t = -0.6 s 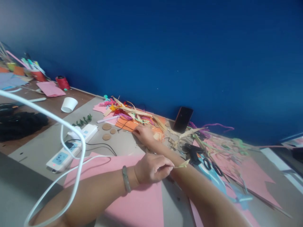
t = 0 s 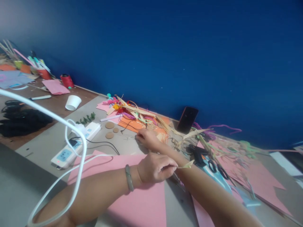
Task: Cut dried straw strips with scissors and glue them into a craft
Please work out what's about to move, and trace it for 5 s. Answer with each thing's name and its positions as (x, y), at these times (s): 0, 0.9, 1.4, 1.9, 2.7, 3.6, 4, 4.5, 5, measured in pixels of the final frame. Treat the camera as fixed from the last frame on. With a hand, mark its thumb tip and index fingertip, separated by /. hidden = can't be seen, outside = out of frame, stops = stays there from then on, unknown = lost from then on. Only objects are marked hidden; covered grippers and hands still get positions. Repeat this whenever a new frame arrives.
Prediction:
small dried straw craft piece: (187, 165) (188, 167) (189, 170) (190, 169) (195, 182) (195, 184) (194, 184) (193, 183) (174, 148)
left hand: (174, 167)/(176, 167) (175, 169)/(176, 169) (176, 171)/(177, 171) (176, 171)/(178, 171) (176, 179)/(178, 181) (176, 180)/(176, 182) (178, 180)/(177, 183) (177, 179)/(176, 182) (167, 154)/(168, 155)
right hand: (139, 136)/(139, 139) (140, 137)/(139, 138) (141, 135)/(142, 139) (143, 137)/(141, 138) (170, 138)/(170, 139) (161, 136)/(162, 137) (161, 134)/(160, 136) (156, 136)/(158, 137) (163, 141)/(163, 142)

